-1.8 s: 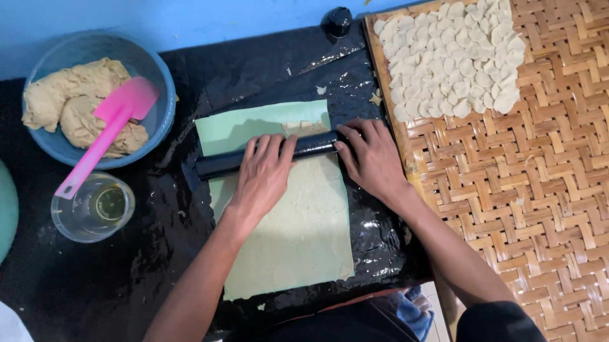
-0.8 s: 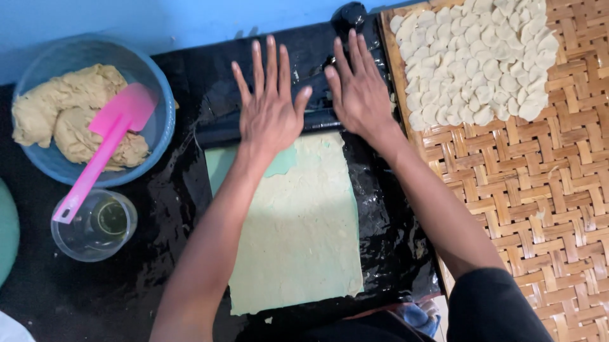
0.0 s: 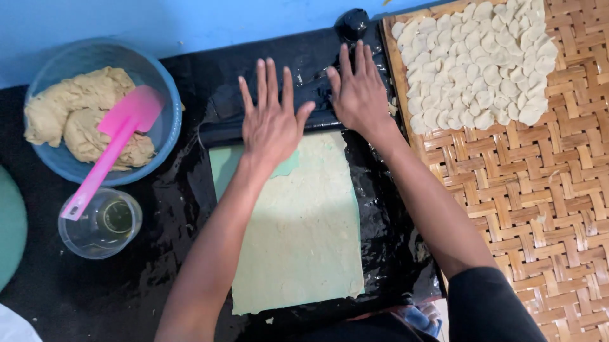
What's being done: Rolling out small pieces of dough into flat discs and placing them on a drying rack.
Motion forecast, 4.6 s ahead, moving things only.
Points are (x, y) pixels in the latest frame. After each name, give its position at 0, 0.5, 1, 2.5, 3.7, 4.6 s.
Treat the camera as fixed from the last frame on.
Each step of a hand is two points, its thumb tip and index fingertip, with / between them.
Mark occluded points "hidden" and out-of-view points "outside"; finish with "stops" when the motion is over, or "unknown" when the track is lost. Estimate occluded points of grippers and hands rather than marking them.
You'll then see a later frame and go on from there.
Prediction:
black rolling pin: (288, 125) (290, 98) (266, 102) (292, 143) (307, 186) (299, 166)
left hand: (311, 101)/(285, 67) (298, 116)/(278, 91) (283, 114)/(259, 93) (310, 154)/(295, 116) (301, 203)/(302, 173) (318, 144)/(282, 102)
right hand: (332, 70)/(346, 45) (362, 70)/(357, 65) (324, 128)/(315, 112) (334, 110)/(341, 77) (355, 185)/(359, 158) (340, 139)/(355, 99)

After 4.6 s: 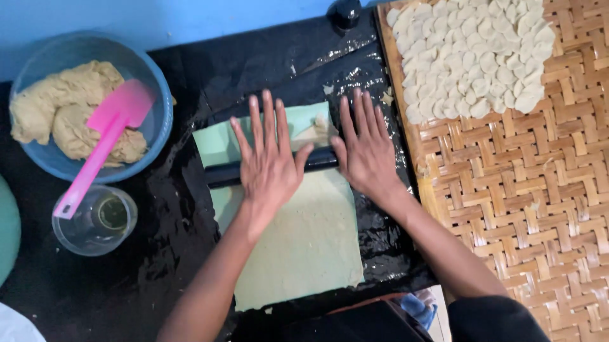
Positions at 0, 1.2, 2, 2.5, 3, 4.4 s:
black rolling pin: (293, 164) (291, 133) (283, 120) (290, 133) (309, 155) (295, 125)
left hand: (311, 142)/(274, 101) (295, 111)/(267, 80) (304, 131)/(284, 106) (316, 143)/(281, 110) (358, 188)/(332, 148) (292, 142)/(297, 108)
right hand: (333, 137)/(347, 97) (313, 88)/(317, 55) (307, 38)/(316, 51) (299, 90)/(292, 62) (347, 134)/(340, 101) (310, 168)/(326, 132)

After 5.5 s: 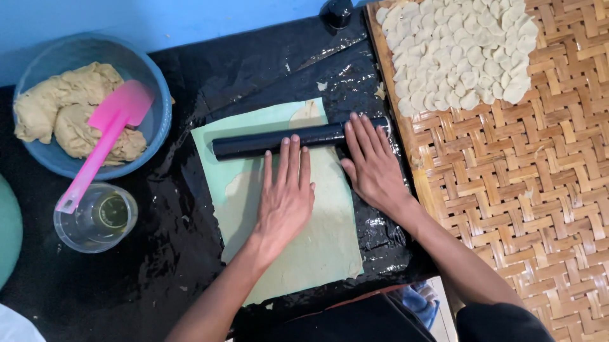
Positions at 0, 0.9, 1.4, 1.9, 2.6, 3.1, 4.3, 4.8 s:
black rolling pin: (301, 139) (300, 135) (301, 163) (301, 179) (298, 140) (303, 160) (298, 98) (290, 68)
left hand: (314, 184)/(303, 146) (320, 162)/(291, 116) (312, 201)/(297, 169) (299, 193)/(294, 166) (304, 106)/(270, 71) (302, 185)/(288, 152) (291, 107)/(287, 81) (281, 56)/(263, 61)
right hand: (343, 160)/(350, 122) (342, 124)/(351, 85) (355, 196)/(359, 166) (348, 187)/(350, 157) (334, 104)/(344, 70) (340, 175)/(343, 142) (336, 31)/(338, 24) (319, 88)/(321, 83)

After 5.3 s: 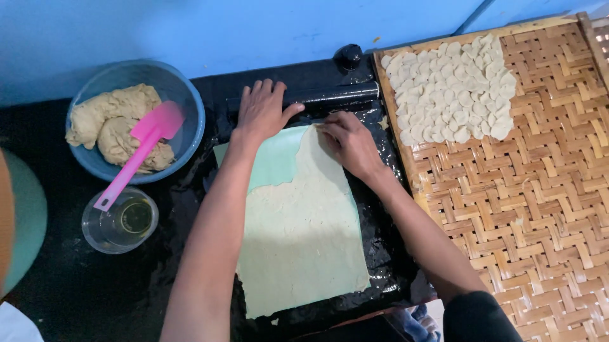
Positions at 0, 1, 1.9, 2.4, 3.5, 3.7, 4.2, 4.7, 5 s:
black rolling pin: (303, 100) (309, 117) (307, 121) (303, 119) (302, 156) (298, 144) (295, 118) (286, 115) (253, 102)
left hand: (298, 102)/(280, 90) (295, 136)/(296, 108) (303, 139)/(299, 109) (301, 134)/(306, 105) (286, 173)/(298, 146) (301, 153)/(294, 124) (303, 95)/(285, 69) (272, 124)/(262, 99) (249, 116)/(229, 103)
right hand: (327, 138)/(322, 129) (339, 101)/(343, 78) (342, 146)/(348, 117) (347, 135)/(349, 100) (341, 168)/(347, 140) (334, 151)/(340, 120) (326, 93)/(334, 69) (328, 75)/(339, 61) (357, 122)/(358, 114)

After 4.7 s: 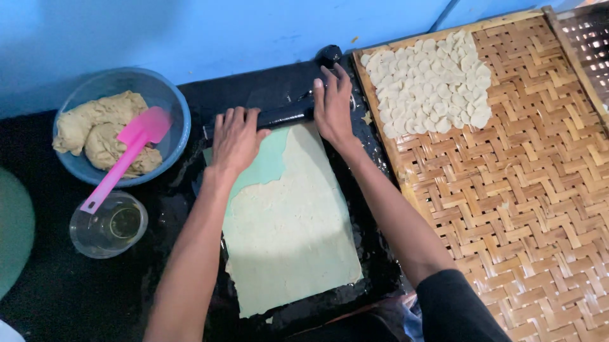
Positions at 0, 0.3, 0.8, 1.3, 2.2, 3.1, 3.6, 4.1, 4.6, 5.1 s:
black rolling pin: (278, 117) (246, 106) (211, 103) stops
pink spatula: (130, 154) (130, 154) (130, 154) (130, 154) (118, 107) (61, 131) (71, 105) (78, 105) (72, 107) (77, 104)
green mat with rolled dough sheet: (285, 218) (285, 218) (282, 209) (291, 206) (306, 195) stops
left hand: (266, 130)/(255, 108) (243, 123)/(224, 112) (231, 156)/(213, 132) (224, 169)/(225, 170) (107, 109)/(99, 106) (70, 143)/(61, 147) (96, 110)/(91, 106) (84, 119)/(61, 101) (65, 108)/(50, 104) (68, 110)/(57, 96)
right hand: (317, 81)/(327, 68) (348, 124)/(349, 118) (324, 116)/(322, 111) (337, 124)/(338, 126) (351, 168)/(355, 149) (161, 147)/(180, 100) (157, 146)/(178, 101) (150, 146)/(178, 97) (152, 148)/(177, 96) (156, 145)/(178, 94)

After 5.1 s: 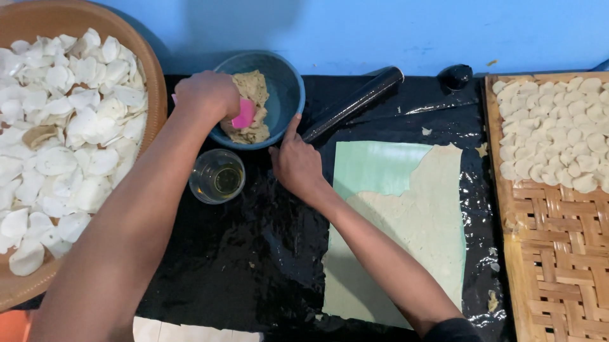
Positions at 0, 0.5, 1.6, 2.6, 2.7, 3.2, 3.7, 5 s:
black rolling pin: (348, 109) (348, 109) (348, 109) (348, 109) (348, 109) (348, 109) (348, 109) (329, 136)
pink spatula: (230, 110) (248, 127) (258, 142) (265, 147) (269, 147) (262, 127) (252, 130) (255, 133)
small piece of dough: hidden (275, 127) (294, 123) (296, 107) (303, 107) (362, 154) (397, 193) (338, 210)
left hand: (224, 113)/(220, 102) (243, 135)/(237, 124) (255, 144)/(249, 142) (259, 144)/(257, 151) (266, 151)/(263, 156) (296, 142)/(288, 123) (265, 145)/(249, 136) (316, 182)/(302, 162)
right hand: (272, 153)/(302, 115) (272, 157)/(305, 120) (300, 149)/(307, 129) (292, 121)/(302, 104) (302, 122)/(309, 106) (381, 149)/(367, 144) (399, 199)/(395, 185) (330, 229)/(332, 214)

